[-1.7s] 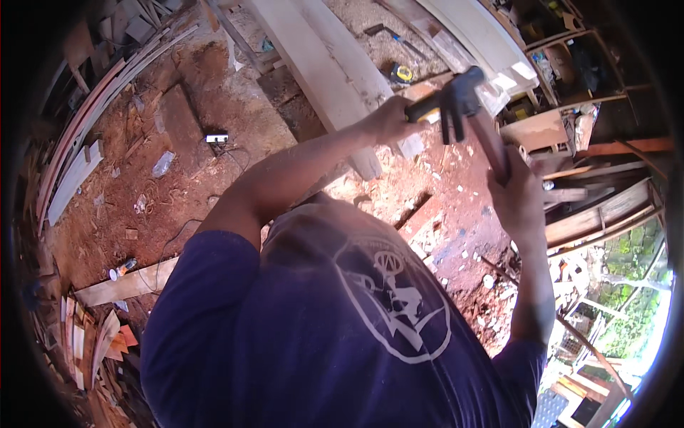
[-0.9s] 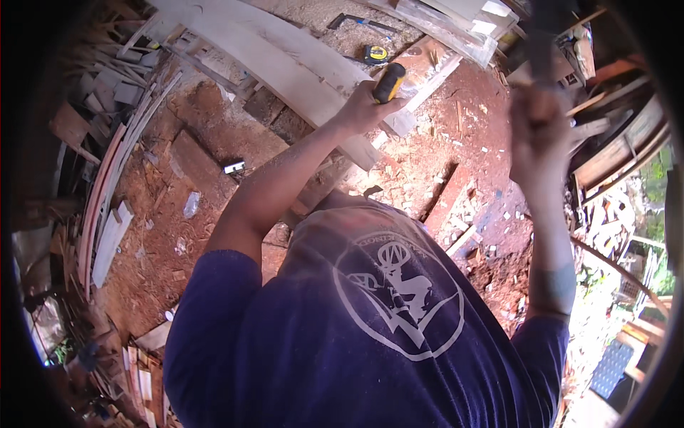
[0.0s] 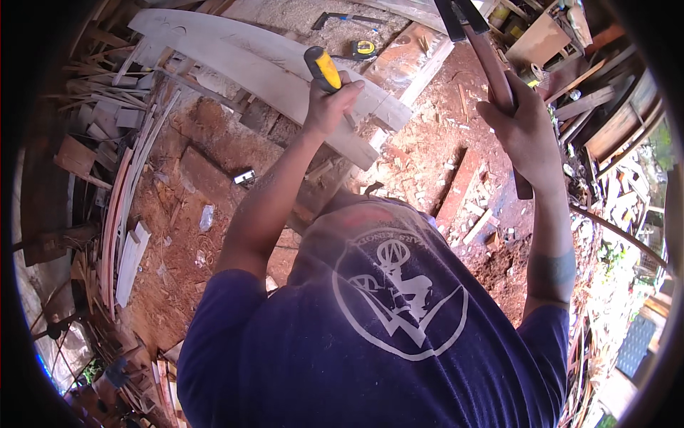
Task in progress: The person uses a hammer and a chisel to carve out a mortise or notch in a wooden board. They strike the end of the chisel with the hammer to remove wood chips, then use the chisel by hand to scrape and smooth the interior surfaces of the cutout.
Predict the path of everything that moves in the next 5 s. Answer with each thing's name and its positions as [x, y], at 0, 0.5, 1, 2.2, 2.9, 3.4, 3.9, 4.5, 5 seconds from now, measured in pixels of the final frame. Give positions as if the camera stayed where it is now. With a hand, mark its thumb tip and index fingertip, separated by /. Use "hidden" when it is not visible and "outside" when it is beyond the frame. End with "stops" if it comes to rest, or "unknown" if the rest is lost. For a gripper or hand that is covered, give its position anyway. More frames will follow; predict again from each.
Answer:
claw hammer with wooden handle: [492, 70] [564, 44] [593, 40] [440, 85] [520, 134] [495, 145] [519, 173] [517, 161] [521, 165]
chisel with yellow and black handle: [332, 87] [357, 92] [367, 96] [365, 103] [265, 83] [351, 115] [330, 83] [352, 82] [351, 83]
left hand: [359, 84]/[340, 96] [379, 95]/[363, 107] [387, 105]/[372, 110] [386, 106]/[376, 109] [246, 57]/[243, 71] [377, 104]/[363, 108] [347, 67]/[337, 75] [378, 77]/[362, 87] [374, 69]/[364, 87]
right hand: [485, 105]/[496, 100] [526, 66]/[534, 70] [553, 34]/[561, 57] [466, 115]/[473, 116] [497, 153]/[505, 159] [473, 163]/[480, 168] [494, 184]/[499, 188] [495, 176]/[500, 183] [498, 178]/[502, 185]

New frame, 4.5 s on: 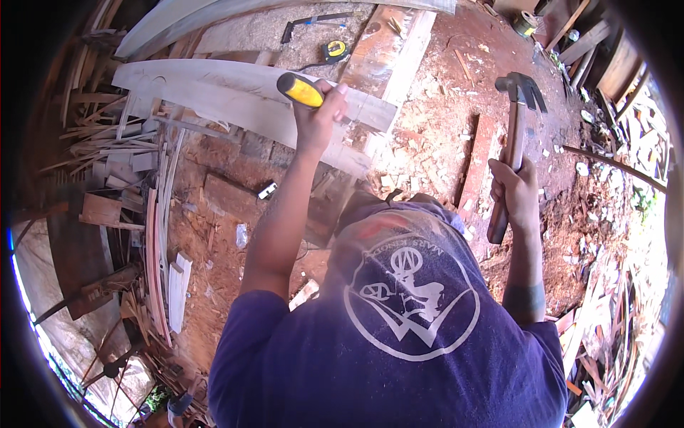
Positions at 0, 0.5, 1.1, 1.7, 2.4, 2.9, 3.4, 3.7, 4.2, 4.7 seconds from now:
claw hammer with wooden handle: [515, 139] [520, 143] hidden [582, 110] [504, 58] [504, 125] [497, 98] [490, 69] [492, 11] outside
chisel with yellow and black handle: [318, 102] [319, 102] [392, 107] [389, 100] [319, 92] [305, 98] [315, 97] [315, 98] [325, 98] [325, 100]
left hand: [343, 87]/[330, 102] [337, 80]/[333, 101] [403, 106]/[397, 107] [397, 100]/[392, 100] [338, 81]/[334, 95] [327, 81]/[317, 100] [334, 81]/[337, 96] [330, 80]/[336, 97] [338, 81]/[341, 99] [343, 82]/[337, 106]
right hand: [493, 161]/[500, 167] [497, 162]/[503, 169] [622, 159]/[623, 180] [503, 124]/[512, 134] [489, 96]/[494, 87] [492, 151]/[502, 157] [482, 132]/[497, 137] [468, 109]/[485, 109] [459, 55]/[477, 54] [406, 16]/outside

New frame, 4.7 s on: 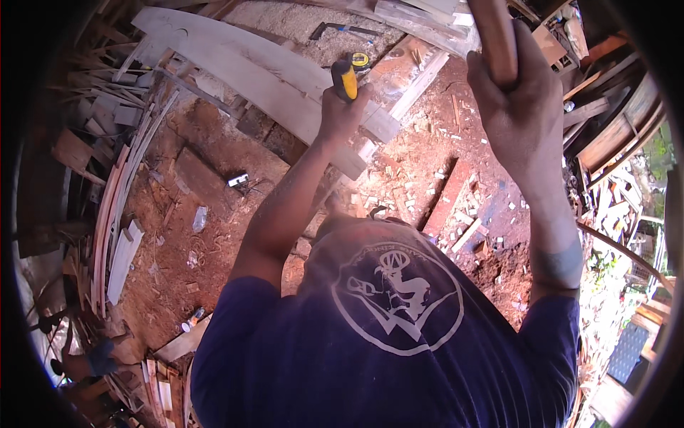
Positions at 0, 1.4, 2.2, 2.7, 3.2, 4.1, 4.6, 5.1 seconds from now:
claw hammer with wooden handle: [494, 37] [412, 105] [468, 196] [415, 87] [427, 64] stops
chisel with yellow and black handle: [348, 96] [335, 110] [317, 100] [296, 134] [399, 178] [416, 172] [405, 168] [397, 162]
left hand: [370, 86]/[358, 105] [360, 96]/[347, 113] [337, 86]/[327, 102] [318, 132]/[305, 133] [391, 190]/[386, 181] [410, 164]/[418, 171] [401, 158]/[410, 169] [394, 158]/[404, 167]
right hand: [474, 50]/[485, 43] [442, 135]/[448, 121] [460, 215]/[464, 214] [419, 107]/[426, 107] [395, 193]/[398, 174] [436, 187]/[427, 168] [422, 183]/[413, 167] [413, 178]/[405, 158]

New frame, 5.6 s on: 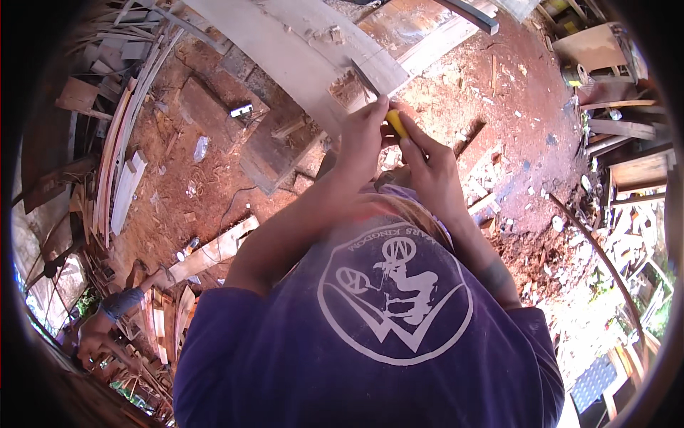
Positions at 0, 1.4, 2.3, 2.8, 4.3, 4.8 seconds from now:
chisel with yellow and black handle: [391, 113] [405, 141] [411, 146] [404, 141] [400, 137] [397, 127]
left hand: [382, 96]/[401, 109] [389, 128]/[407, 143] [388, 145]/[378, 152] [402, 126]/[416, 143] [391, 122]/[406, 133] [390, 115]/[406, 127]
right hand: [409, 144]/[404, 115] [427, 162]/[418, 142] [428, 178]/[423, 153] [419, 170]/[414, 147] [415, 168]/[411, 136] [415, 159]/[413, 131]

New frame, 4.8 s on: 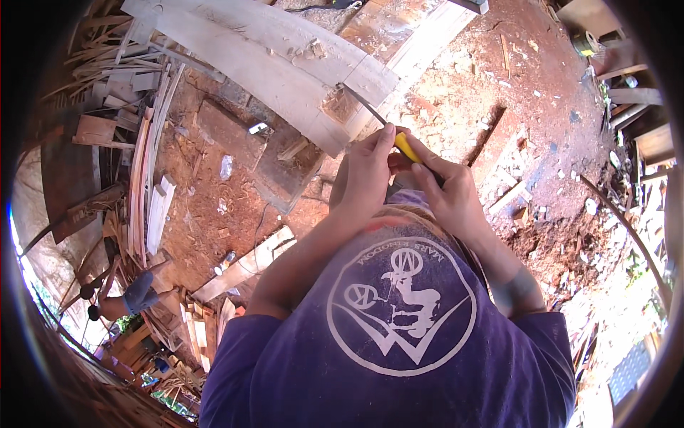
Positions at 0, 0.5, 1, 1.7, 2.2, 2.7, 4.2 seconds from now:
claw hammer with wooden handle: [468, 3] [468, 3] [468, 3] [468, 3] outside outside [107, 299]
chisel with yellow and black handle: [398, 136] [398, 141] [399, 135] [414, 143] [275, 78] [289, 90] [299, 91]
left hand: [388, 125]/[409, 133] [388, 129]/[408, 138] [388, 122]/[409, 135] [392, 147]/[404, 129] [300, 76]/[299, 71] [316, 82]/[317, 81] [317, 84]/[319, 83]
right hand: [420, 169]/[414, 138] [420, 173]/[411, 143] [421, 160]/[410, 130] [451, 174]/[437, 140] [440, 8]/outside [451, 33]/[457, 32] [153, 227]/[67, 221]

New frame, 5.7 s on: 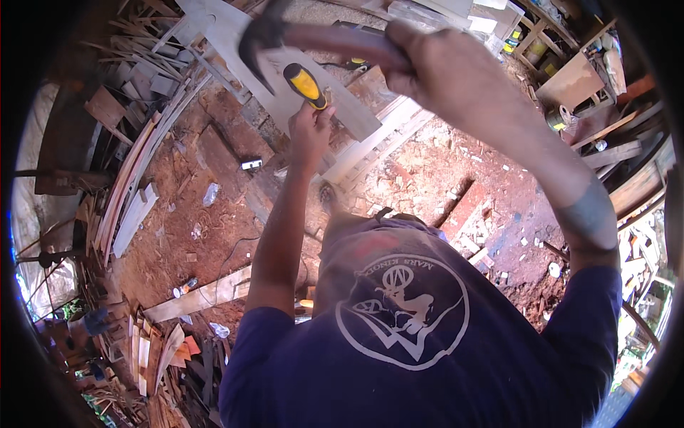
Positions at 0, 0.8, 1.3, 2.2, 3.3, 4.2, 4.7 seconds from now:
claw hammer with wooden handle: [337, 43] [362, 89] [436, 80] [332, 76] [406, 72] [430, 86] [430, 86]
chisel with yellow and black handle: [317, 102] [330, 111] [305, 112] [320, 115] [230, 166] [284, 131] [385, 196]
left hand: [329, 108]/[326, 104] [334, 119]/[332, 117] [322, 116]/[322, 112] [334, 118]/[323, 125] [242, 167]/[242, 165] [285, 149]/[291, 143] [385, 215]/[386, 189]
right hand: [390, 67]/[397, 44] [401, 110]/[406, 90] [430, 98]/[443, 106] [398, 115]/[408, 84] [413, 106]/[413, 109] [426, 218]/[439, 209] [396, 224]/[397, 191]

